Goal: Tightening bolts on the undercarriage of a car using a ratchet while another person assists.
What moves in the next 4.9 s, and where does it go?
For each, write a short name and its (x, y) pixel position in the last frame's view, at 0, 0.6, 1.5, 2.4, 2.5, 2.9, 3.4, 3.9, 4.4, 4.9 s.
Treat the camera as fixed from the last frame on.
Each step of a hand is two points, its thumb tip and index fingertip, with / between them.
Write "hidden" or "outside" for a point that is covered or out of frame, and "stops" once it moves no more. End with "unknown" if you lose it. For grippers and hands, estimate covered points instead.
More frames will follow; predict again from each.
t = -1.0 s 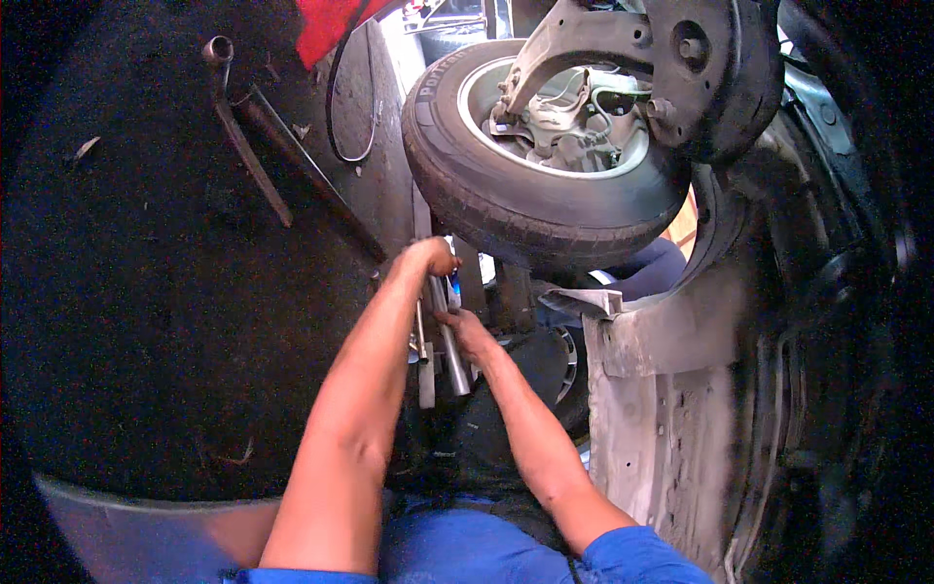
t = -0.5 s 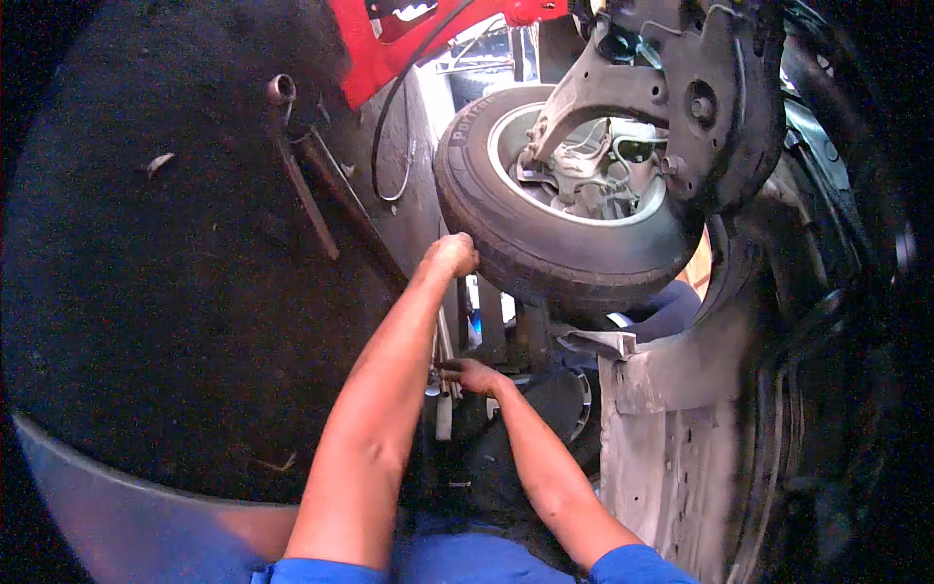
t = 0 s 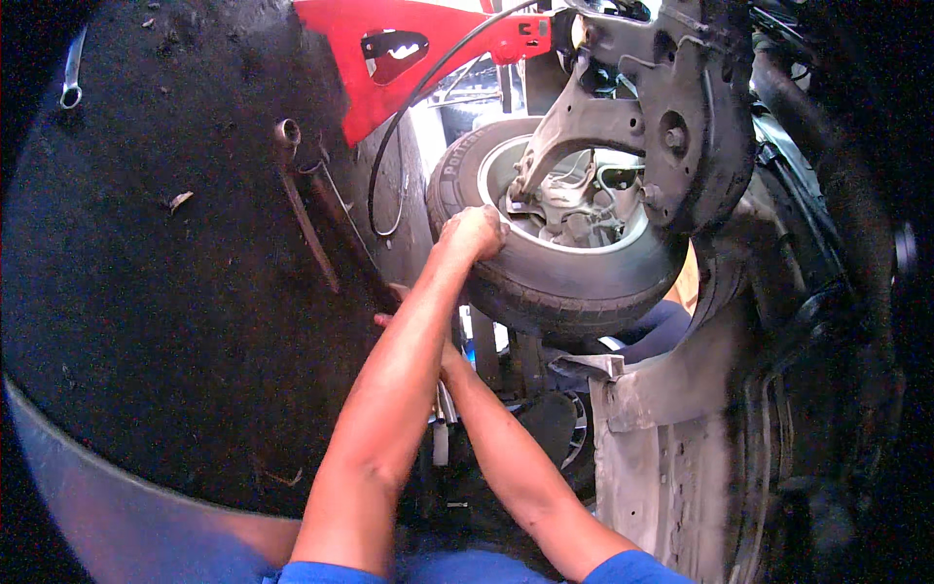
long dark metal pipe: (352, 242) (431, 330) hidden hidden hidden hidden hidden hidden hidden hidden
dark offset ring wrench: (302, 213) (302, 213) (276, 218) hidden hidden hidden hidden hidden hidden hidden
small silver socket: (504, 229) (500, 191) (488, 80) (161, 22) (128, 30) (433, 251) (614, 401) (623, 542) hidden hidden
left hand: (498, 227)/(476, 228) (491, 113)/(467, 113) (509, 55)/(495, 58) (130, 98)/(139, 75) (178, 75)/(188, 72) (527, 258)/(517, 245) (618, 381)/(583, 360) (532, 416)/(518, 406) (553, 388)/(554, 381) (557, 401)/(549, 398)
right hand: (381, 318)/(379, 295) (465, 373)/(459, 372) (326, 296)/(337, 276) (478, 380)/(485, 382) (478, 378)/(485, 375) (544, 331)/(586, 276) (610, 410)/(612, 406) (608, 556)/(602, 552) outside outside

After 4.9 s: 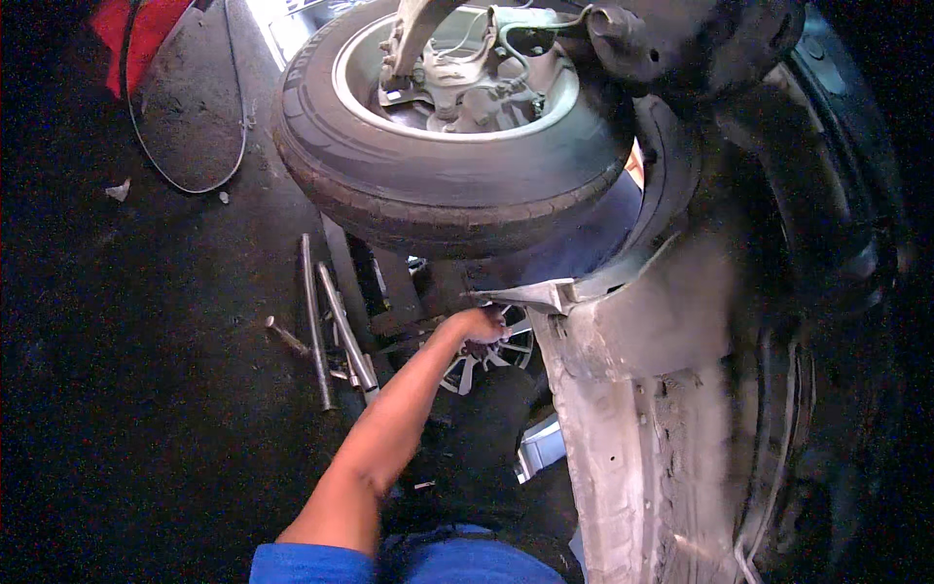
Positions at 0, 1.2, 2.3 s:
right hand: outside/(559, 583) (555, 488)/(554, 484) (566, 470)/(561, 462)

